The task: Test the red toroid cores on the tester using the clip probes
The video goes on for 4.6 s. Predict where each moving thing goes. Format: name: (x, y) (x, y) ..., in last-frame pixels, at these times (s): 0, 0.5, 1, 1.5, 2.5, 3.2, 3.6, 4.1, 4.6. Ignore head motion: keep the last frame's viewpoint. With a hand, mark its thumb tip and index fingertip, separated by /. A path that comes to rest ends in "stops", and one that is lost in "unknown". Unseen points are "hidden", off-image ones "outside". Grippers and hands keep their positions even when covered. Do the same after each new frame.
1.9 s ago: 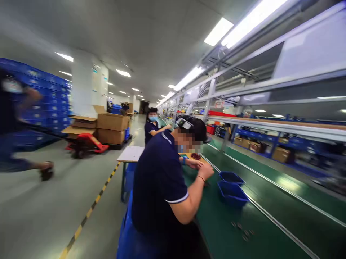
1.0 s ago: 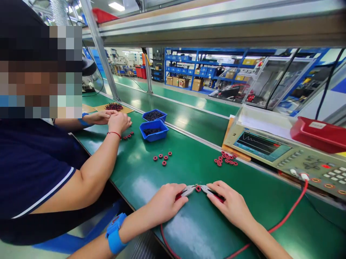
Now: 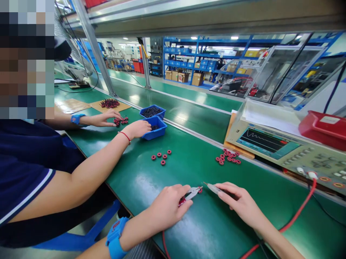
grey clip probe with black cable: (216, 190) (214, 190) (214, 190) (214, 190) (217, 193) (215, 194) (213, 200) (211, 196) (210, 196)
left hand: (191, 202)/(192, 198) (191, 202)/(191, 199) (191, 203)/(193, 197) (191, 202)/(193, 197) (191, 203)/(191, 199) (191, 199)/(194, 194) (190, 200)/(193, 196) (190, 199)/(194, 194) (190, 193)/(189, 200)
right hand: (218, 192)/(212, 189) (216, 191)/(209, 188) (216, 191)/(209, 189) (216, 190)/(210, 189) (218, 194)/(211, 192) (216, 195)/(210, 194) (215, 201)/(209, 201) (213, 199)/(206, 198) (213, 198)/(207, 198)

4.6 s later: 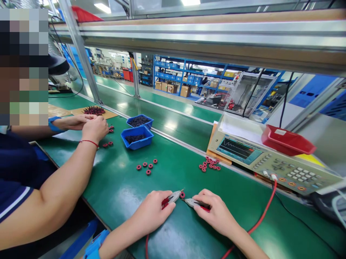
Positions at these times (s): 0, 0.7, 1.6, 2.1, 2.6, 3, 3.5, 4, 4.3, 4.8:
grey clip probe with red cable: (172, 198) (152, 180) (171, 188) (165, 207) (167, 209) stops
grey clip probe with black cable: (194, 204) (214, 179) (192, 190) (191, 201) (191, 208) (190, 208) (192, 198) (187, 199) stops
red toroid core: (182, 195) (157, 176) stops
red toroid core: hidden hidden (181, 187) (178, 198) stops
left hand: (174, 202)/(173, 209) (154, 185)/(156, 183) (170, 194)/(173, 189) (165, 213)/(168, 202) (163, 219)/(167, 205) stops
right hand: (196, 205)/(191, 205) (214, 178)/(212, 180) (193, 191)/(189, 189) (193, 203)/(189, 200) (193, 210)/(188, 208) (193, 210)/(187, 208) (196, 200)/(189, 194) (191, 202)/(186, 196) stops

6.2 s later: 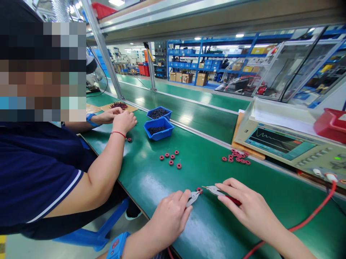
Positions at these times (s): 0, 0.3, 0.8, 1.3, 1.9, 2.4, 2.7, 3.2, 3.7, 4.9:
grey clip probe with red cable: (192, 199) (193, 199) (193, 199) (192, 198) (190, 197) (176, 178) (189, 188) (199, 201) (203, 200) (203, 201)
grey clip probe with black cable: (216, 191) (219, 194) (220, 196) (220, 197) (213, 197) (254, 178) (256, 169) (227, 195) (225, 201) (231, 201)
red toroid core: (200, 191) (200, 191) (200, 191) (199, 190) (200, 189) (181, 169) (177, 167) stops
red toroid core: hidden hidden hidden hidden hidden hidden (243, 163) (213, 190) (211, 197) (212, 197)
left hand: (189, 208)/(192, 196) (189, 208)/(192, 196) (189, 207)/(192, 195) (189, 206)/(192, 194) (189, 204)/(193, 196) (177, 184)/(177, 175) (189, 193)/(190, 186) (200, 209)/(202, 205) (202, 208)/(205, 200) (203, 210)/(205, 203)
right hand: (221, 196)/(214, 190) (223, 199)/(216, 194) (224, 200)/(217, 198) (224, 200)/(216, 197) (216, 199)/(210, 197) (253, 177)/(249, 179) (255, 169)/(251, 168) (230, 197)/(223, 192) (228, 204)/(221, 199) (234, 203)/(225, 198)

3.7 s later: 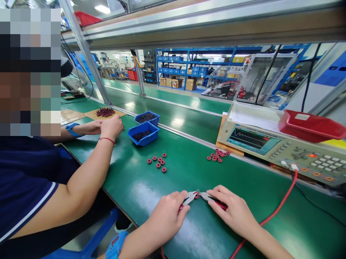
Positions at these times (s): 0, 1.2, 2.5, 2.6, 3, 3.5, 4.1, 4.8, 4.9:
grey clip probe with black cable: (209, 198) (213, 197) (205, 195) (205, 194) (205, 193) (212, 196) (214, 197) (203, 192) (203, 192)
right hand: (211, 200)/(206, 196) (215, 198)/(208, 195) (207, 195)/(209, 199) (207, 195)/(208, 199) (208, 194)/(206, 197) (217, 200)/(212, 197) (217, 199)/(212, 197) (205, 193)/(204, 195) (205, 192)/(205, 195)

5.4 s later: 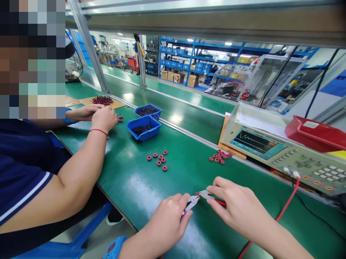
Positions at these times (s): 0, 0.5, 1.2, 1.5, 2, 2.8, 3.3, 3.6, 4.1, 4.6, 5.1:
grey clip probe with red cable: (190, 204) (189, 203) (190, 203) (190, 202) (190, 203) (171, 186) (183, 190) stops
grey clip probe with black cable: (207, 196) (207, 193) (209, 193) (209, 192) (217, 212) (232, 180) (219, 175) (207, 187) (205, 190) (205, 189) (209, 190)
red toroid core: (197, 196) (197, 197) (197, 197) (197, 196) (197, 197) (180, 177) (167, 165) stops
red toroid core: hidden hidden hidden hidden hidden hidden (208, 171) (195, 185) (194, 187) stops
left hand: (189, 212)/(192, 203) (188, 210)/(192, 200) (188, 210)/(192, 201) (188, 210)/(192, 199) (188, 209)/(193, 202) (173, 191)/(174, 183) (184, 197)/(187, 192) (183, 198)/(186, 191) (183, 196)/(188, 189) (184, 196)/(187, 195) (185, 196)/(187, 191)
right hand: (210, 196)/(210, 200) (210, 194)/(209, 197) (212, 193)/(210, 196) (212, 193)/(209, 195) (220, 211)/(214, 212) (232, 180)/(228, 182) (219, 176)/(215, 173) (209, 189)/(204, 186) (206, 192)/(201, 188) (207, 191)/(200, 188) (210, 192)/(204, 189)

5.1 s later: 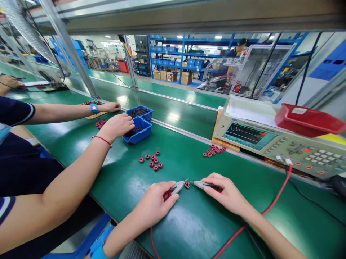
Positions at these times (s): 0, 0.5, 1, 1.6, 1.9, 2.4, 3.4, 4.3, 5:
grey clip probe with red cable: (176, 189) (177, 188) (177, 188) (177, 188) (176, 189) (176, 188) (176, 189) (165, 181) (175, 167)
grey clip probe with black cable: (203, 186) (204, 187) (204, 189) (202, 188) (204, 187) (203, 186) (201, 183) (209, 177) (205, 161)
red toroid core: (187, 185) (188, 185) (187, 185) (187, 185) (187, 185) (187, 185) (187, 184) (177, 176) (137, 156)
red toroid core: hidden hidden hidden hidden hidden hidden hidden (205, 154) (195, 157)
left hand: (178, 195)/(181, 189) (178, 194)/(181, 192) (177, 194)/(178, 199) (178, 194)/(178, 198) (178, 195)/(178, 197) (178, 195)/(180, 197) (178, 194)/(181, 191) (166, 187)/(168, 181) (175, 171)/(174, 177)
right hand: (204, 188)/(199, 185) (205, 188)/(200, 187) (205, 190)/(200, 189) (204, 190)/(198, 189) (205, 188)/(200, 187) (204, 188)/(199, 187) (203, 183)/(199, 183) (211, 179)/(206, 179) (205, 163)/(203, 162)

